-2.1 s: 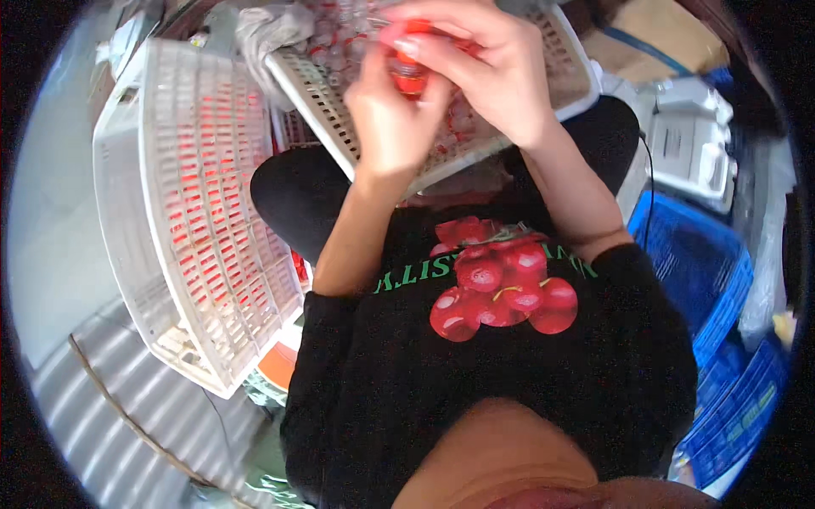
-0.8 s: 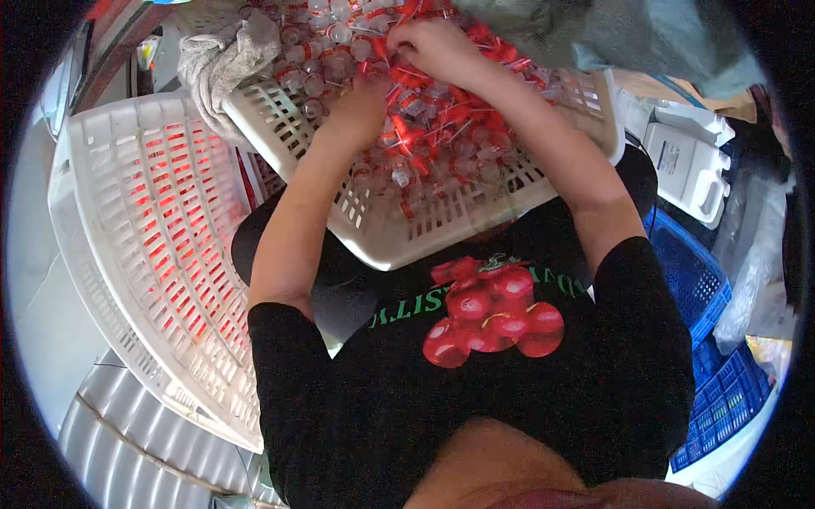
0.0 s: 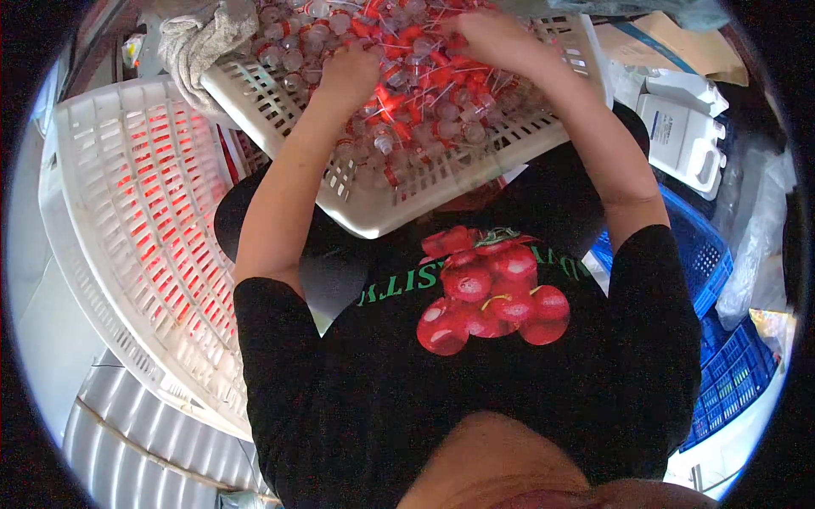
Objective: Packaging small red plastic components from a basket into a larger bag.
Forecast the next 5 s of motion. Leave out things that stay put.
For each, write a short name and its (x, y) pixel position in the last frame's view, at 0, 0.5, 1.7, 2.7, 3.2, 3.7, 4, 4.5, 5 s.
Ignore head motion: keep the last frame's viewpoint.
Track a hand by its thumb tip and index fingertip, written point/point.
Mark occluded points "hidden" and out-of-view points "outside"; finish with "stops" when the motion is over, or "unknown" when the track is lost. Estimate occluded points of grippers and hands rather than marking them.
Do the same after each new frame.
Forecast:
red spray cap with tube: hidden hidden (414, 53) outside outside outside outside outside hidden
left hand: (368, 67)/(371, 58) (391, 97)/(381, 88) outside outside outside outside outside outside outside
right hand: (465, 42)/(451, 33) (493, 58)/(485, 51) (403, 71)/(404, 59) unknown

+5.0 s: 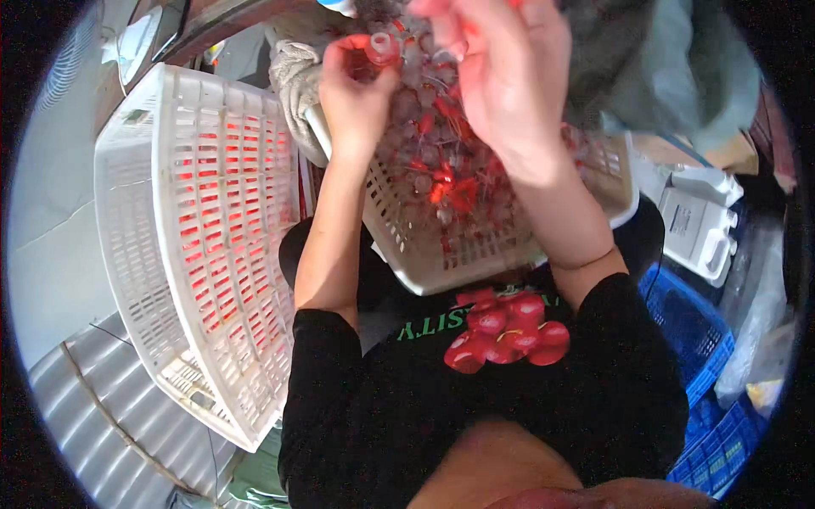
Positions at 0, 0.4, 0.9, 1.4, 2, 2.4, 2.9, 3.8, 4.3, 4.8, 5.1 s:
small clear bottle with red label: (381, 51) (478, 223) (513, 308) (521, 331) (513, 335) (525, 295) (542, 336) hidden hidden hidden hidden
red spray cap with tube: (512, 4) (577, 230) (558, 364) (565, 379) (534, 299) (591, 323) (588, 362) hidden hidden hidden hidden
left hand: (406, 63)/(379, 41) (491, 248)/(492, 196) (519, 324)/(524, 273) (545, 351)/(561, 307) (501, 353)/(520, 341) (557, 304)/(549, 279) (557, 354)/(558, 328) (373, 144)/(377, 125) (398, 129)/(397, 130) (405, 122)/(401, 119) (414, 131)/(407, 127)
right hand: outside (542, 219)/(519, 205) (551, 367)/(523, 354) (535, 395)/(508, 372) (553, 293)/(535, 251) (547, 341)/(574, 317) (607, 362)/(599, 336) (545, 113)/(534, 92) (454, 90)/(447, 85) (459, 99)/(455, 93) (461, 97)/(462, 89)

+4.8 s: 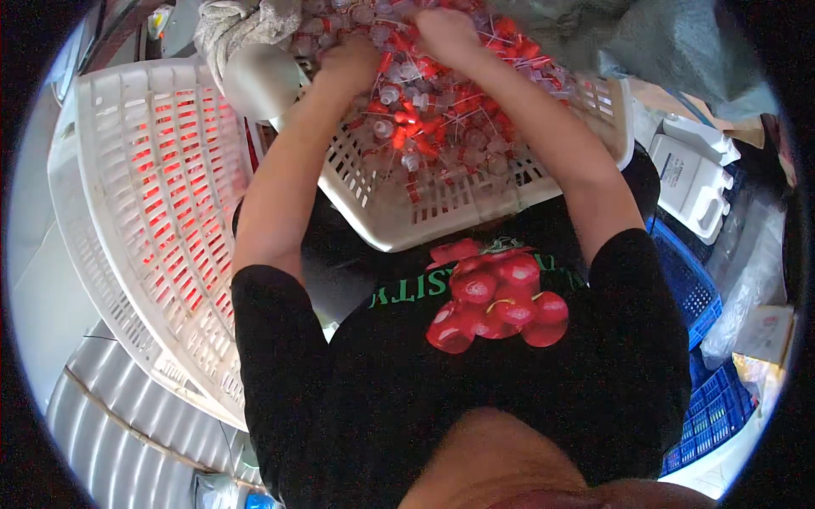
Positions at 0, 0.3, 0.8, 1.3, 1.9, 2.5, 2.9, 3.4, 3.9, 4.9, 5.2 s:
small clear bottle with red label: hidden hidden hidden (339, 12) outside outside outside outside outside (445, 182) (454, 238)
red spray cap with tube: hidden hidden hidden (439, 28) outside hidden outside outside outside (549, 245) (571, 355)
left hand: (367, 62)/(362, 60) (378, 71)/(369, 67) (420, 129)/(420, 125) (348, 30)/(343, 3) outside outside outside outside outside (446, 217)/(465, 144) (462, 257)/(476, 198)
right hand: (427, 33)/(422, 27) (428, 31)/(430, 22) (404, 50)/(407, 44) (423, 45)/(418, 37) outside unknown

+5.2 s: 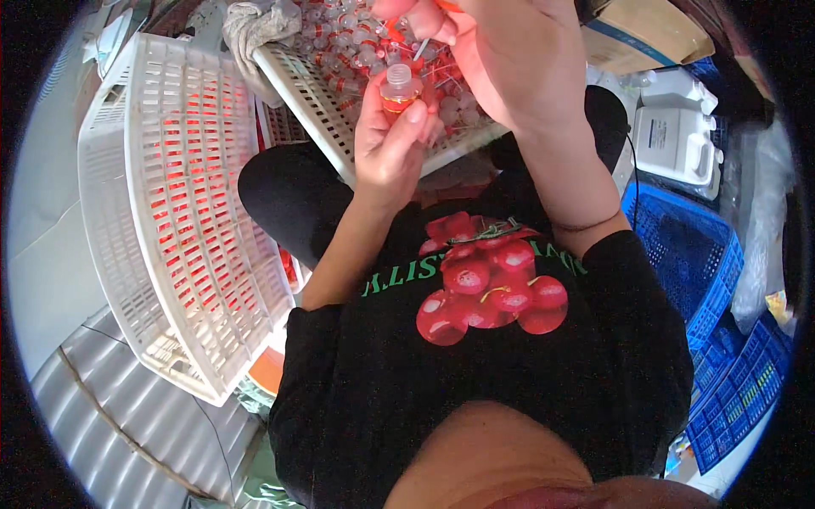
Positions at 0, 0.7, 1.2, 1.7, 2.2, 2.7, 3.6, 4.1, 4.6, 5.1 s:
small clear bottle with red label: (400, 92) (409, 99) (439, 87) (423, 99) (425, 73) (447, 96) (425, 59) (353, 62) hidden hidden
red spray cap with tube: (446, 10) (431, 44) (489, 14) (445, 38) (469, 11) (476, 39) outside (394, 22) hidden hidden
left hand: (406, 97)/(414, 63) (425, 115)/(413, 60) (439, 111)/(446, 32) (462, 89)/(442, 43) (457, 71)/(425, 38) (470, 91)/(467, 64) (470, 62)/(455, 52) (336, 63)/(307, 49) (282, 74)/(289, 66) (383, 93)/(385, 93)
right hand: outside outside (459, 4)/(422, 7) (388, 57)/(359, 55) (444, 10)/outside (476, 35)/outside (438, 26)/outside (445, 26)/outside (423, 25)/(415, 15) (426, 83)/(426, 83)

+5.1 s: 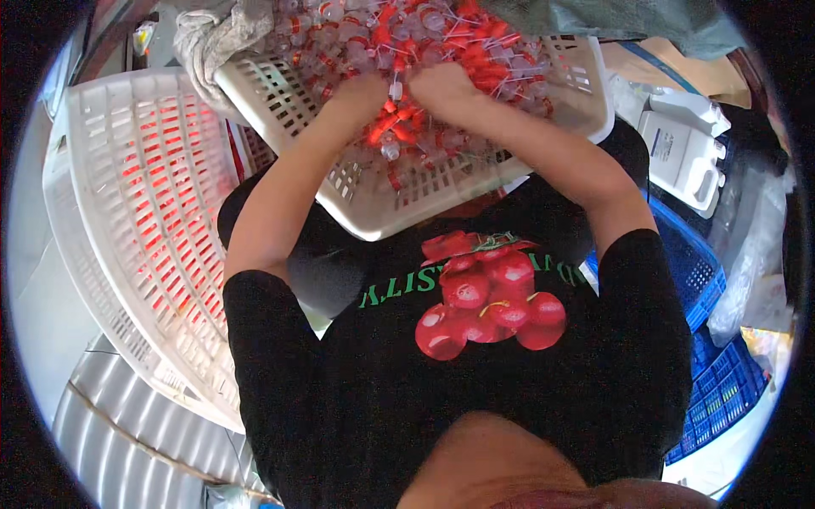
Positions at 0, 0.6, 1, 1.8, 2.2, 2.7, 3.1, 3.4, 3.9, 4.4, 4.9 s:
small clear bottle with red label: hidden hidden (385, 83) outside outside outside outside outside outside outside (359, 33)
left hand: (372, 101)/(374, 98) (380, 117)/(370, 109) (376, 101)/(377, 78) outside outside outside outside outside outside outside (366, 60)/(339, 7)
right hand: (423, 92)/(422, 90) (476, 49)/(469, 44) (470, 54)/(469, 51) outside unknown

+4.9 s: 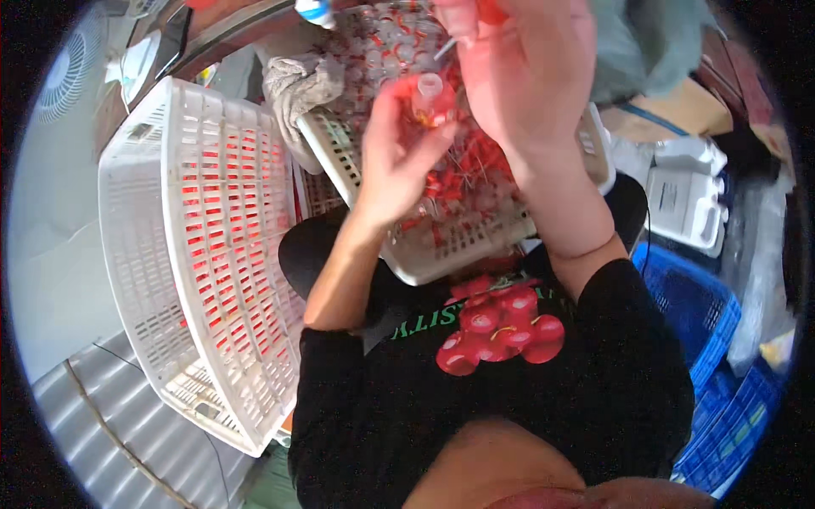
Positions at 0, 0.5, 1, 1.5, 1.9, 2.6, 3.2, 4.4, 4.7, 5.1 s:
small clear bottle with red label: (432, 103) (468, 219) (491, 284) (510, 302) (492, 250) (512, 234) (493, 203) hidden hidden hidden
red spray cap with tube: (489, 13) (565, 237) (547, 291) (535, 312) (507, 244) (563, 220) (512, 186) hidden hidden hidden
left hand: (435, 123)/(419, 82) (488, 230)/(471, 181) (506, 297)/(497, 221) (494, 328)/(536, 291) (492, 268)/(504, 245) (545, 252)/(542, 231) (500, 210)/(481, 186) (422, 144)/(426, 140) (457, 137)/(459, 132) (450, 143)/(450, 129)
right hand: outside (557, 200)/(540, 182) (534, 297)/(503, 290) (519, 314)/(484, 303) (548, 224)/(509, 163) (525, 231)/(539, 201) (512, 177)/(498, 149) (484, 119)/(480, 117) stops

